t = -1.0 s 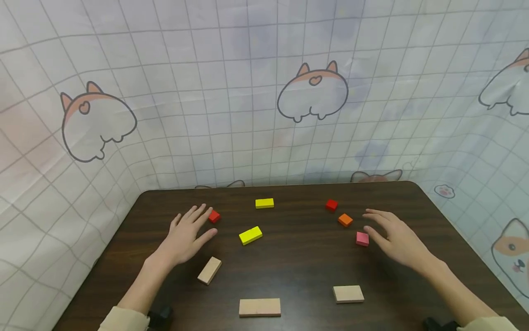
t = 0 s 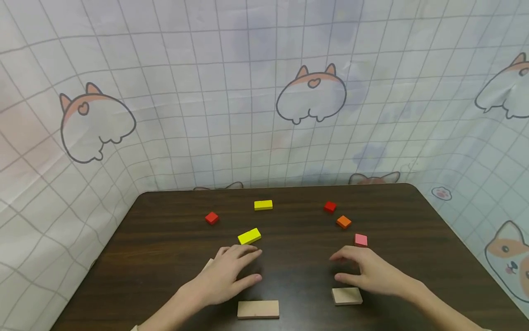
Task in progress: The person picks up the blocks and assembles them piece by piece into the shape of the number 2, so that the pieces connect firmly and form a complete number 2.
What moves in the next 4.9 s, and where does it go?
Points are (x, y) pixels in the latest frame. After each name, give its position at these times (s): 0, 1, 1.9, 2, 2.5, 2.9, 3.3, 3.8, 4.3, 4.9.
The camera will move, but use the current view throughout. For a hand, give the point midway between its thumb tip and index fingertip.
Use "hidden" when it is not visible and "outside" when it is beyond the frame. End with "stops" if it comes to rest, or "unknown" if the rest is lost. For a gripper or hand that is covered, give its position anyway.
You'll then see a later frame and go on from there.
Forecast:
short plain wooden block: (347, 296) (346, 295) (345, 294) (345, 293) (335, 284) (322, 280) (311, 279) (299, 277) stops
left hand: (261, 259) (267, 297) (263, 305) stops
right hand: (329, 265) (333, 290) (333, 291) (332, 289) (323, 282) (311, 279) (301, 276) (290, 275) stops

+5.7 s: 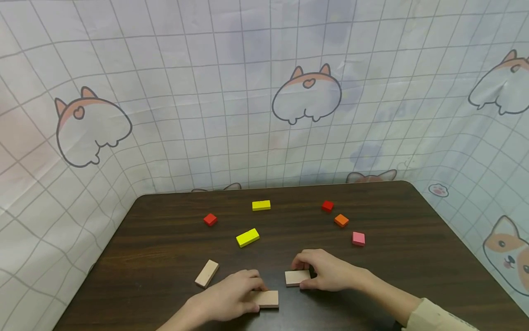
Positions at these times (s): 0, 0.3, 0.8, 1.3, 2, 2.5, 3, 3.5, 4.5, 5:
long plain wooden block: (260, 299) (261, 285) (268, 277) stops
left hand: (264, 296) (264, 283) (269, 274) (271, 277) (274, 275) (255, 265) (239, 262) (222, 260) (215, 265) (213, 269)
right hand: (294, 274) (295, 275) (295, 275) (295, 275) (292, 275) (288, 275) (284, 276) stops

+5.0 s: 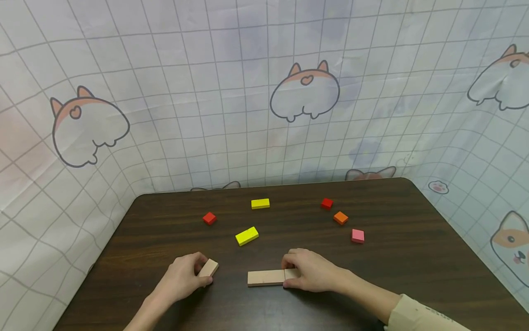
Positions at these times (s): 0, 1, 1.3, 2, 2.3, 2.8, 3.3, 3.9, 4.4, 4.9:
short plain wooden block: (207, 270) (214, 264) (222, 261) (242, 253) (251, 251) (260, 254) (262, 258) (261, 258) (261, 259) (266, 256)
left hand: (212, 268) (218, 260) (226, 256) (244, 249) (252, 248) (260, 251) (264, 256) (265, 257) (262, 259) (262, 262)

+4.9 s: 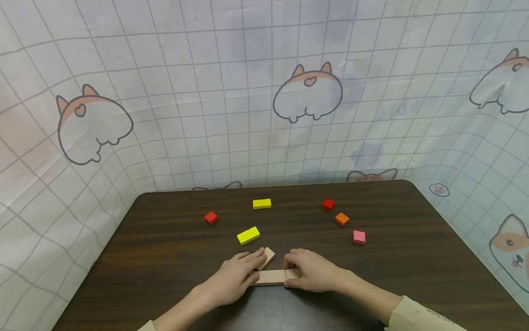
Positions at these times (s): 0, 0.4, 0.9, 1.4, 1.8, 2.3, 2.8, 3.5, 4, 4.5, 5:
yellow rectangular block: (248, 235) (248, 235) (248, 235) (248, 235) (248, 235) (248, 235) (248, 235) (249, 235) (250, 235) (262, 231) (272, 232)
right hand: (284, 274) (283, 274) (282, 269) (280, 246) (271, 235) (261, 227) (254, 228) (253, 230) (254, 229) (265, 226) (275, 227)

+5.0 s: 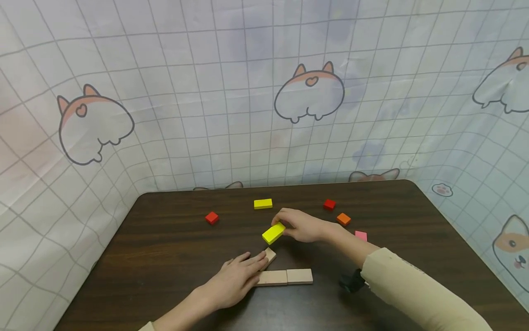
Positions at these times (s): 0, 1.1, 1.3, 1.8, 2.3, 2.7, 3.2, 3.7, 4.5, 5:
yellow rectangular block: (274, 233) (279, 243) stops
right hand: (276, 227) (280, 237) (280, 237) (280, 238) (282, 237) (292, 238) (314, 234) (337, 232) (355, 233) (356, 235)

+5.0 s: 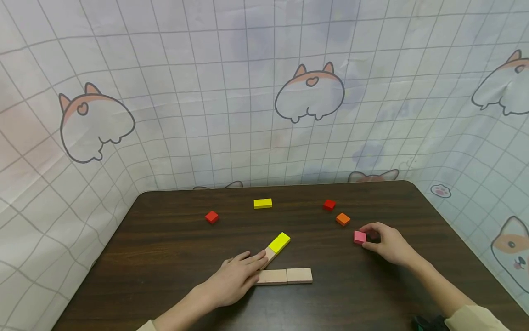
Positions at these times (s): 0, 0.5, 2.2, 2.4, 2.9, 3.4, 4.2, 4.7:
small pink block: (360, 236) (358, 235) (311, 222) (306, 222) (293, 224) (291, 226) (289, 227) (288, 229)
right hand: (356, 235) (354, 234) (310, 222) (305, 223) (293, 224) (290, 225) stops

